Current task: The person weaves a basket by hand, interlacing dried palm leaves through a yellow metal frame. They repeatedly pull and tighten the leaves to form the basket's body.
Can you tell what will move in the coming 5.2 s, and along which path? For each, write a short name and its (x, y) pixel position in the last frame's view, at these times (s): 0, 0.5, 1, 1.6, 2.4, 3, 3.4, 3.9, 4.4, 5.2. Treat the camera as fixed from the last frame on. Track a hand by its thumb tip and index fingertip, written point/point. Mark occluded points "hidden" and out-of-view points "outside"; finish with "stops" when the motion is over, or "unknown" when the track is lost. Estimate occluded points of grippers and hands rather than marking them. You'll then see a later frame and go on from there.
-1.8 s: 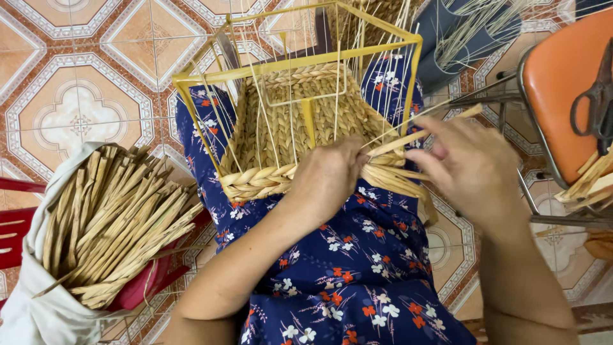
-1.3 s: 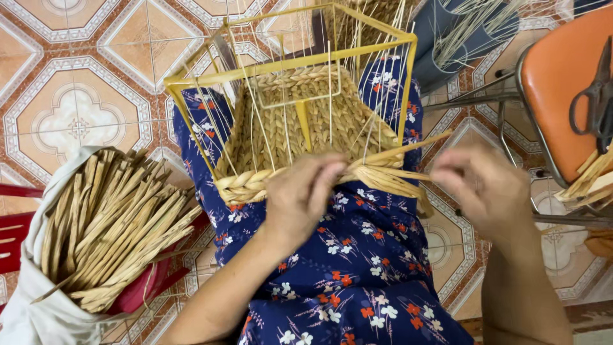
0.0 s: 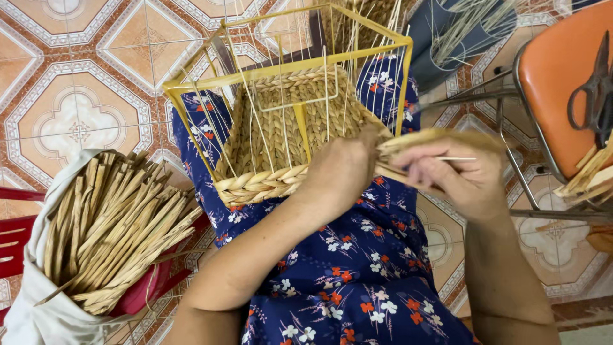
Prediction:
left hand: (373, 150)/(375, 138) (381, 151)/(386, 144) (385, 147)/(385, 142) (393, 157)/(379, 164) (389, 145)/(387, 139) (403, 154)/(399, 145) (401, 148)/(396, 148) (373, 161)/(395, 128) (99, 210)/(100, 196) (148, 216)/(145, 218)
right hand: (424, 159)/(409, 154) (421, 162)/(422, 163) (421, 201)/(424, 179) (404, 131)/(410, 123) (419, 142)/(424, 128) (413, 168)/(412, 140) (404, 146)/(397, 142) (405, 150)/(409, 140) (428, 149)/(429, 141) (527, 148)/(518, 138)

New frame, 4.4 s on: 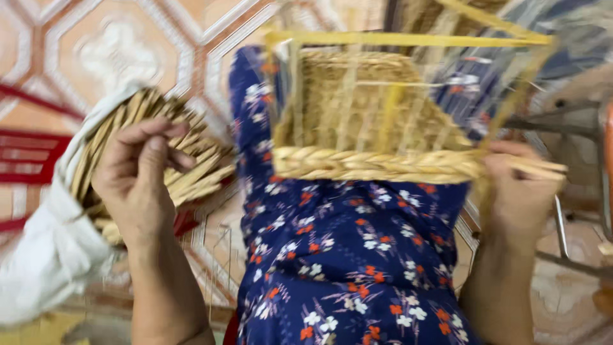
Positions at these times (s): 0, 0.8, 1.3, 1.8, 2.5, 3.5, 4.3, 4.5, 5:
woven basket with yellow metal frame: (374, 107) (371, 108) (371, 108) (367, 103) (354, 102) (354, 103) (359, 101) (362, 99) (349, 102)
long golden-brown dried palm leaf: hidden hidden (310, 214) (585, 265) (486, 148) (496, 150) (453, 242) (451, 238) (443, 238)
long pale dried palm leaf: hidden hidden hidden hidden hidden hidden (480, 178) (496, 178) (562, 154)
left hand: (155, 135)/(159, 120) (179, 155)/(176, 157) (413, 245)/(412, 230) (469, 165)/(481, 143) (460, 145)/(457, 141) (461, 151)/(461, 147) (476, 172)/(480, 158) (477, 164)/(478, 158) (441, 179)/(477, 142)
right hand: (491, 161)/(494, 153) (588, 186)/(579, 174) (447, 236)/(447, 216) outside (490, 155)/(490, 147) (484, 163)/(497, 125) (464, 183)/(474, 157) (479, 186)/(478, 167) (466, 154)/(485, 138)

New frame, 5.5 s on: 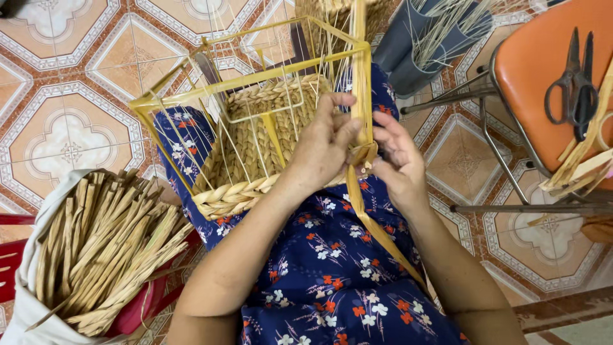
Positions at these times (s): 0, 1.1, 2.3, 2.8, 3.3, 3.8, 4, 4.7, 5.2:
long golden-brown dried palm leaf: (378, 235) (400, 215) (299, 265) (291, 289) (274, 287) (262, 278) (258, 272) (183, 274) (189, 289)
long pale dried palm leaf: (360, 67) (312, 237) (281, 302) (278, 304) (221, 310) (239, 307) (242, 304) (263, 256) (296, 264)
left hand: (355, 125)/(350, 103) (283, 286)/(282, 295) (288, 152)/(277, 129) (338, 157)/(331, 151) (315, 179)/(330, 147) (326, 163)/(320, 167) (328, 162)/(324, 162) (331, 148)/(340, 122) (330, 194)/(329, 150)
right hand: (373, 162)/(379, 117) (360, 149)/(356, 128) (371, 149)/(346, 136) (363, 137)/(364, 133) (373, 152)/(371, 127) (346, 155)/(343, 148) (346, 154)/(341, 149) (354, 147)/(349, 139) (348, 144)/(336, 137)

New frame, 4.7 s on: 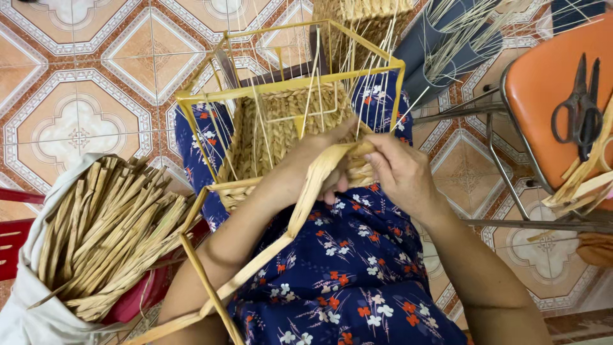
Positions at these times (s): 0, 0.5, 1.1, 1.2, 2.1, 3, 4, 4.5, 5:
long golden-brown dried palm leaf: (194, 261) (204, 274) (323, 191) (308, 208) (224, 117) (196, 204) (213, 175) (164, 194) (181, 280)
long pale dried palm leaf: (273, 249) (308, 258) (322, 177) (307, 179) (307, 175) (294, 226) (241, 183) (226, 124) (192, 219)
left hand: (347, 149)/(357, 125) (349, 191)/(351, 148) (307, 191)/(293, 188) (290, 186)/(274, 185) (273, 125)/(303, 146) (278, 188)/(269, 166) (210, 197)/(203, 177) (323, 166)/(321, 162) (315, 199)/(309, 153)
right hand: (369, 150)/(365, 141) (364, 146)/(352, 138) (363, 143)/(367, 139) (364, 143)/(368, 142) (346, 155)/(348, 148) (348, 158)/(344, 155) (325, 172)/(330, 161) (339, 159)/(343, 152) (331, 156)/(324, 150)

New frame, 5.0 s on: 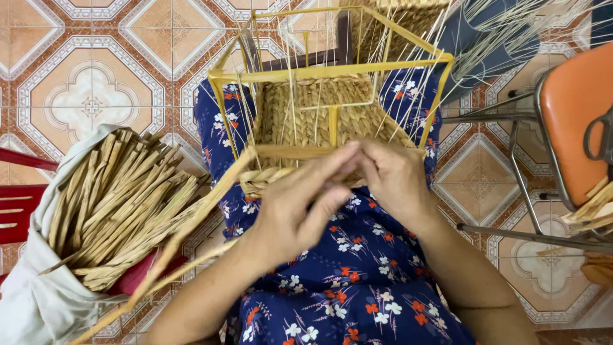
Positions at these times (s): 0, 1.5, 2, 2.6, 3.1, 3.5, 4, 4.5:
long golden-brown dried palm leaf: (196, 262) (275, 177) (207, 197) (227, 224) (287, 189) (314, 174) (285, 207) (285, 207)
long pale dried palm leaf: (211, 201) (265, 226) (332, 174) (222, 61) (364, 49) (345, 111) (342, 108) (300, 131)
left hand: (348, 194)/(348, 146) (263, 184)/(275, 188) (329, 212)/(345, 164) (335, 194)/(335, 169) (332, 137)/(329, 130) (305, 191)/(291, 175) (276, 176)/(267, 165) (237, 170)/(234, 166)
right hand: (358, 152)/(351, 145) (362, 148)/(360, 144) (396, 126)/(392, 126) (355, 154)/(361, 137) (343, 153)/(345, 151) (347, 157)/(340, 146) (402, 178)/(427, 153) (352, 192)/(374, 137)

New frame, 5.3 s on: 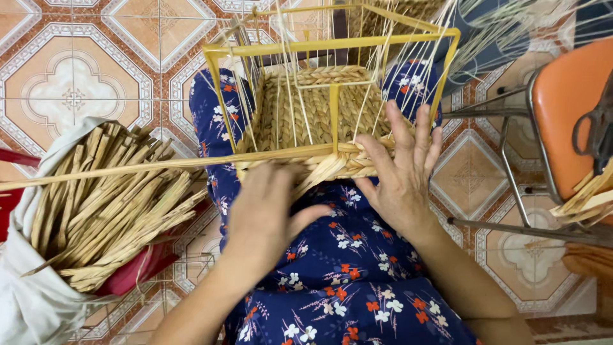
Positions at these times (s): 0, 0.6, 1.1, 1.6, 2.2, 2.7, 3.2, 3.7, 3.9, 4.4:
woven basket with yellow metal frame: (328, 100) (339, 95) (339, 96) (337, 96) (333, 97) (334, 97) (343, 99) (340, 94) (339, 92) (334, 95)
long golden-brown dried palm leaf: (311, 180) (159, 228) (208, 157) (277, 41) (259, 162) (120, 221) (161, 202) (233, 222) (249, 167) (192, 113)
long pale dried palm leaf: (163, 165) (163, 165) (208, 174) (153, 253) (286, 178) (280, 157) (278, 118) (248, 159) (171, 179) (162, 168)
left hand: (316, 214)/(292, 184) (285, 196)/(290, 155) (225, 226)/(226, 191) (324, 131)/(315, 136) (253, 164)/(247, 145) (257, 175)/(262, 148) (304, 135)/(302, 127) (237, 160)/(235, 142) (286, 198)/(284, 142) (222, 192)/(204, 164)
right hand: (355, 179)/(359, 143) (431, 151)/(443, 122) (324, 154)/(323, 137) (352, 135)/(345, 123) (329, 139)/(329, 134) (310, 168)/(307, 140) (329, 141)/(324, 128) (314, 144)/(311, 141) (319, 135)/(318, 128) (289, 149)/(292, 138)

